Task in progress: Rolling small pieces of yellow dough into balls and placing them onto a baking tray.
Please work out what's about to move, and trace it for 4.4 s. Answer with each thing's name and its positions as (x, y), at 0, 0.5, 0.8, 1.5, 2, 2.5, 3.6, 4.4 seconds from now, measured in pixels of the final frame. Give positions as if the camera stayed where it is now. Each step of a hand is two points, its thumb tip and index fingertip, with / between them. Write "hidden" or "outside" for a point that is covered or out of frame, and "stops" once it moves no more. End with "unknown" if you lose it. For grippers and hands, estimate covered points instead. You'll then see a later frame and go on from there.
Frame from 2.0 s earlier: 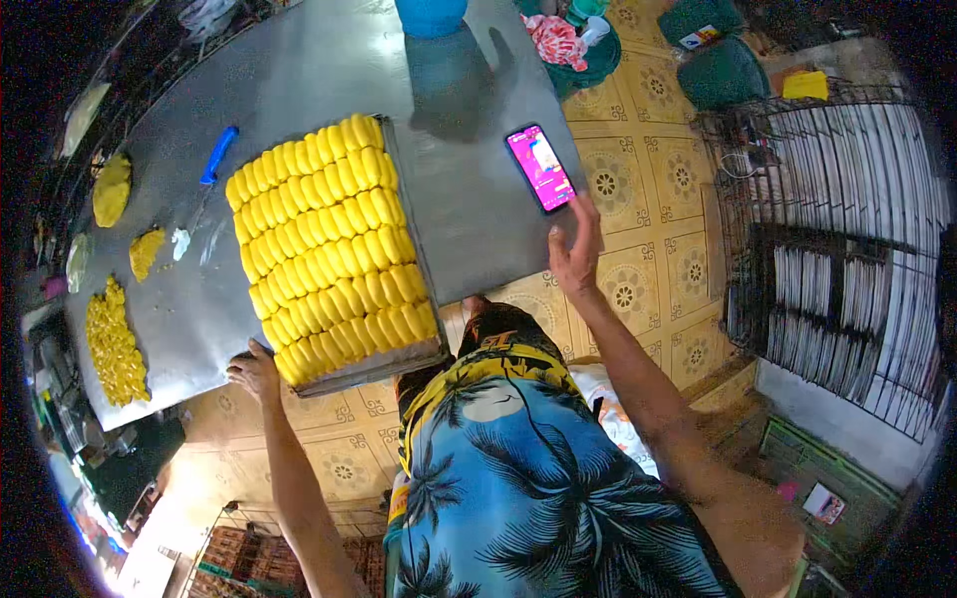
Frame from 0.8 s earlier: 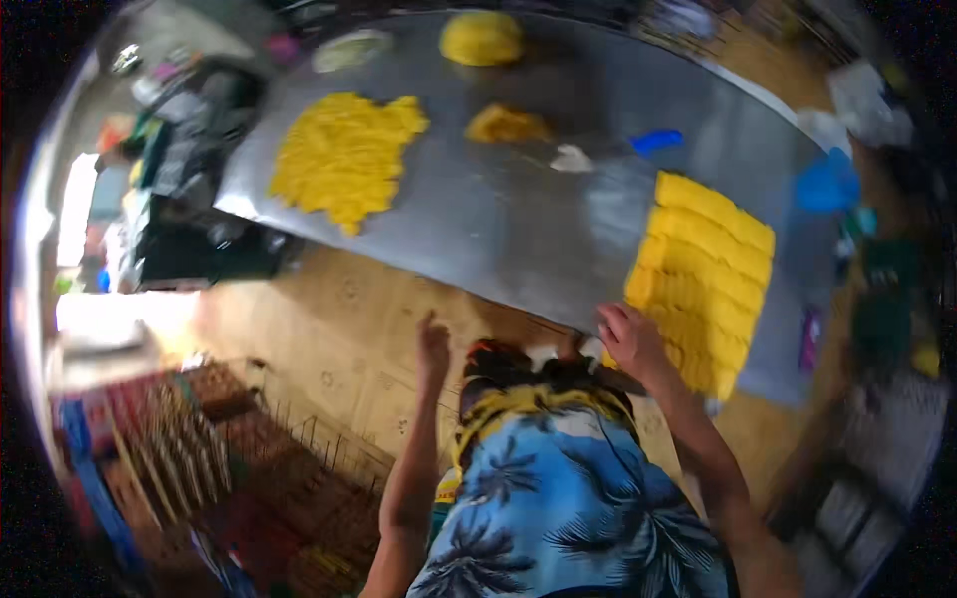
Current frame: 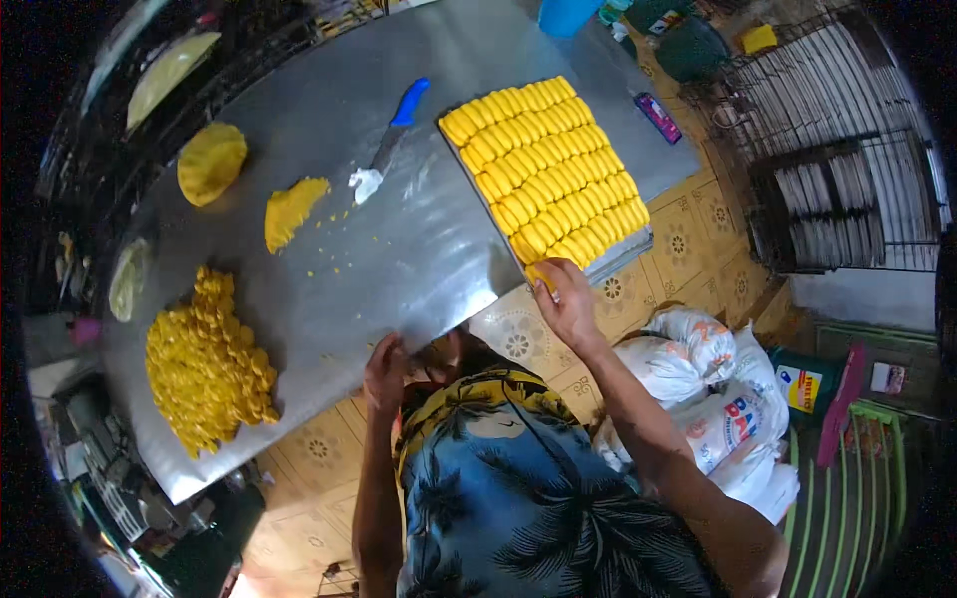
baking tray full of yellow dough rolls: (549, 176) (549, 176) (549, 176) (541, 190) (545, 184) (547, 188) (541, 169) (496, 88)
shiny metal baking tray: hidden hidden hidden hidden hidden hidden (637, 215) (571, 219)
left hand: (402, 351)/(397, 337) (418, 335)/(418, 321) (468, 322)/(471, 312) (529, 302)/(513, 277) (524, 284)/(518, 285) (523, 277)/(533, 281) (468, 247)/(468, 259) (443, 142)/(445, 147)
right hand: (548, 276)/(549, 262) (505, 205)/(503, 186) (635, 234)/(645, 217) (647, 235)/(643, 228) (653, 219)/(646, 216) (660, 225)/(648, 217) (641, 251)/(630, 256) (627, 187)/(619, 185)

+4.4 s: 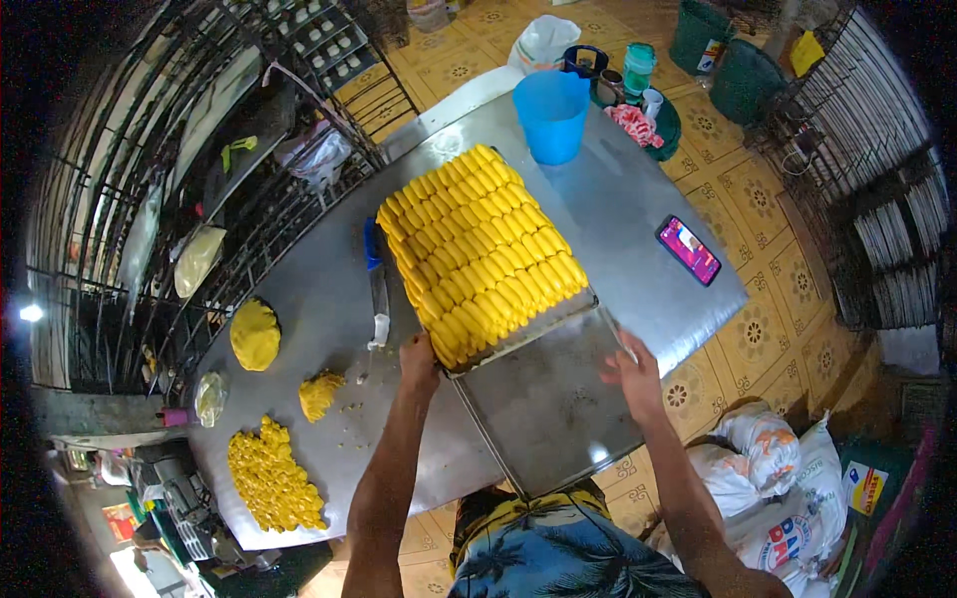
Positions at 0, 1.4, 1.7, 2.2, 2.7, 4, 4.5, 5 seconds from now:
baking tray full of yellow dough rolls: (478, 254) (472, 202) stops
knife with blue handle: (375, 280) (375, 280) (375, 280) (375, 280) (375, 280) (382, 240) (387, 256) (377, 320)
left hand: (431, 327)/(439, 325) (386, 392)/(388, 381) (405, 484)/(410, 472) (372, 472)/(372, 462) (292, 438)/(289, 428) (363, 492)/(363, 485) stops
right hand: (623, 353)/(620, 346) (592, 476)/(591, 473) (600, 500)/(617, 489) (408, 469)/(398, 448) (424, 445)/(417, 419) (383, 240)/(392, 221) (379, 248)/(394, 228) (373, 305)/(388, 288)

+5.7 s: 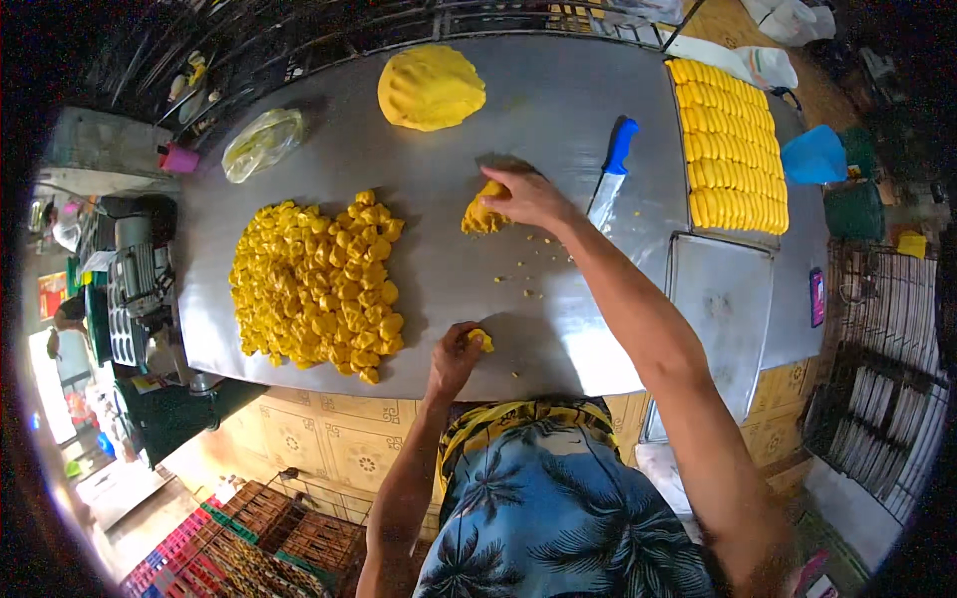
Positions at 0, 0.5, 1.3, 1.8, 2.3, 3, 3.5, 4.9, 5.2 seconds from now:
crumbly lump of dark yellow dough: (487, 209) (508, 209) (522, 237) (511, 298) (508, 273) (530, 230) (526, 340) (494, 229) (494, 229)
small yellow dough piece: (480, 341) (486, 340) (481, 340) (476, 338) (452, 325) (455, 317) (450, 316) (484, 333) (484, 311)
left hand: (480, 337)/(477, 328) (484, 337)/(485, 326) (481, 333)/(479, 323) (472, 333)/(474, 325) (446, 318)/(450, 310) (445, 308)/(446, 302) (439, 307)/(447, 301) (483, 332)/(482, 319) (482, 310)/(478, 303)
right hand: (490, 200)/(491, 169) (479, 232)/(480, 205) (510, 211)/(538, 172) (489, 312)/(504, 265) (493, 294)/(496, 258) (524, 245)/(527, 209) (507, 357)/(514, 326) (570, 282)/(581, 244) (539, 312)/(548, 272)

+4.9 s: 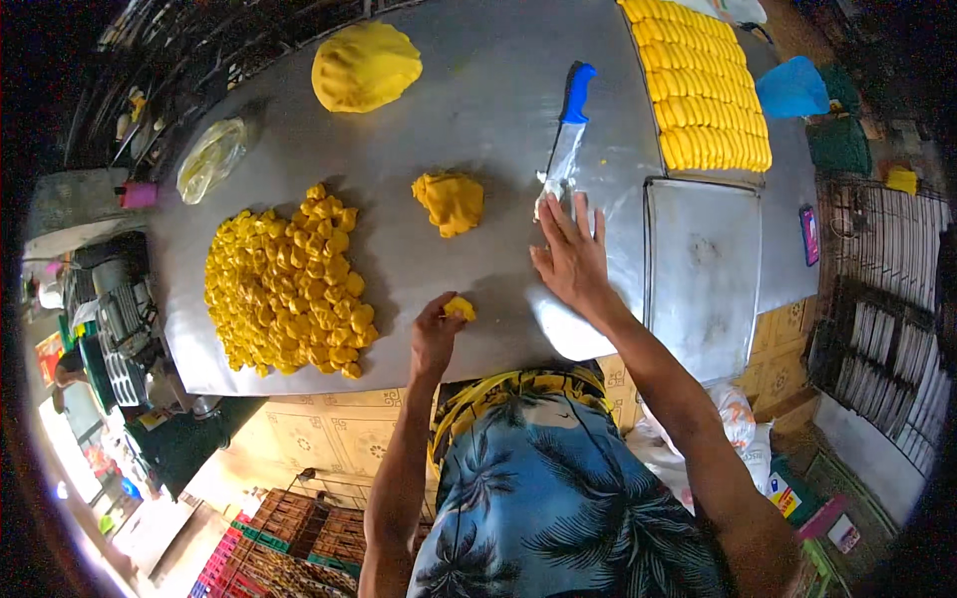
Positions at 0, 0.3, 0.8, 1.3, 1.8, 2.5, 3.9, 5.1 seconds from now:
small yellow dough piece: (459, 309) (453, 287) (433, 273) (443, 281) (439, 279) (462, 284) (663, 205) (659, 201)
left hand: (457, 308)/(455, 294) (453, 286)/(449, 278) (456, 304)/(444, 271) (438, 301)/(418, 268) (429, 289)/(411, 257) (459, 281)/(438, 249) (422, 288)/(425, 274) (445, 304)/(431, 270)
right hand: (540, 244)/(546, 202) (511, 281)/(514, 237) (445, 324)/(443, 283) (480, 262)/(470, 227) (474, 295)/(459, 264) (502, 321)/(490, 300) (661, 208)/(666, 202) (470, 313)/(461, 275)

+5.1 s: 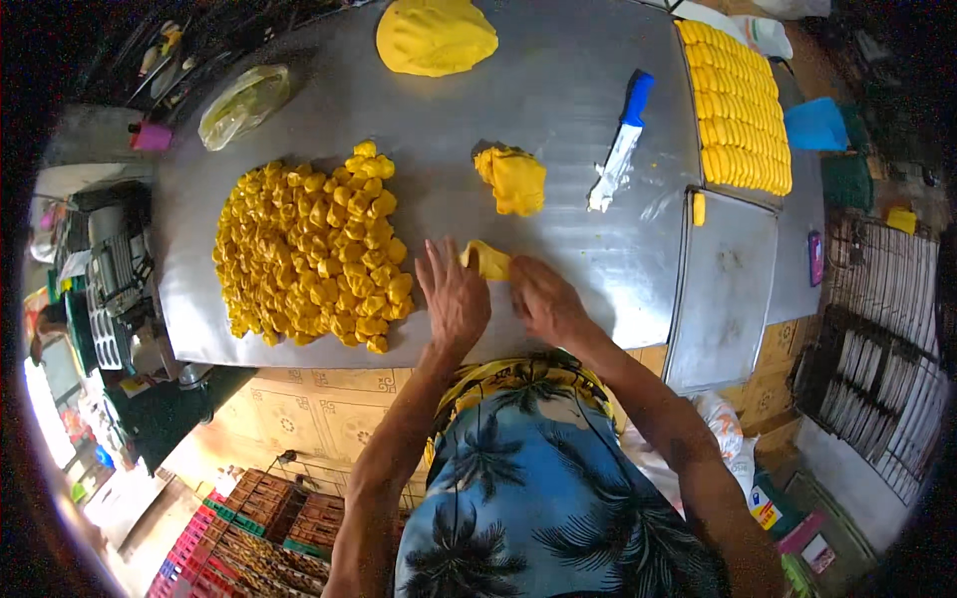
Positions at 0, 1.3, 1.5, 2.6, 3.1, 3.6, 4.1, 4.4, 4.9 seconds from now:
small yellow dough piece: (487, 260) (509, 265) (508, 261) (661, 235) (702, 211) stops
small yellow dough piece: hidden hidden hidden (396, 281) (487, 283) (497, 262) (492, 261) (487, 262) (506, 263)
left hand: (485, 283)/(474, 247) (504, 267)/(492, 228) (502, 269)/(488, 233) (394, 280)/(387, 264) (479, 292)/(473, 276) (497, 274)/(484, 257) unknown
right hand: (511, 294)/(509, 255) (548, 299)/(542, 276) (554, 285)/(546, 262) (656, 246)/(662, 235) (694, 215)/(701, 209) (497, 309)/(498, 271) (506, 270)/(509, 231) (505, 256)/(500, 222) (525, 302)/(511, 277)

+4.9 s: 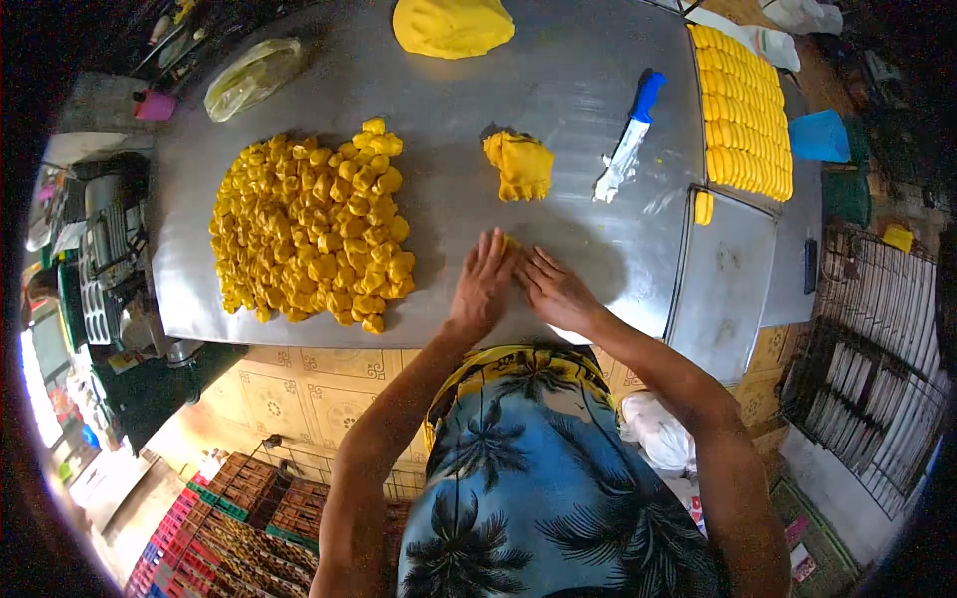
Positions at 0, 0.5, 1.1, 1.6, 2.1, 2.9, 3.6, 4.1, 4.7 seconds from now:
small yellow dough piece: (510, 247) (524, 249) (525, 275) (612, 248) (711, 208) stops
small yellow dough piece: hidden hidden hidden hidden (448, 264) (505, 243) (496, 251) (487, 241) (517, 255)
left hand: (503, 268)/(501, 230) (515, 256)/(499, 220) (457, 287)/(445, 258) (380, 252)/(370, 242) (446, 269)/(446, 257) (504, 245)/(501, 234) (487, 270)/(471, 234) (477, 258)/(462, 219) (505, 250)/(492, 214)
right hand: (525, 289)/(512, 263) (562, 283)/(554, 260) (534, 278)/(521, 265) (607, 262)/(610, 248) (708, 213)/(711, 204) (513, 291)/(509, 250) (530, 239)/(534, 201) (509, 278)/(500, 249) (545, 297)/(540, 271)

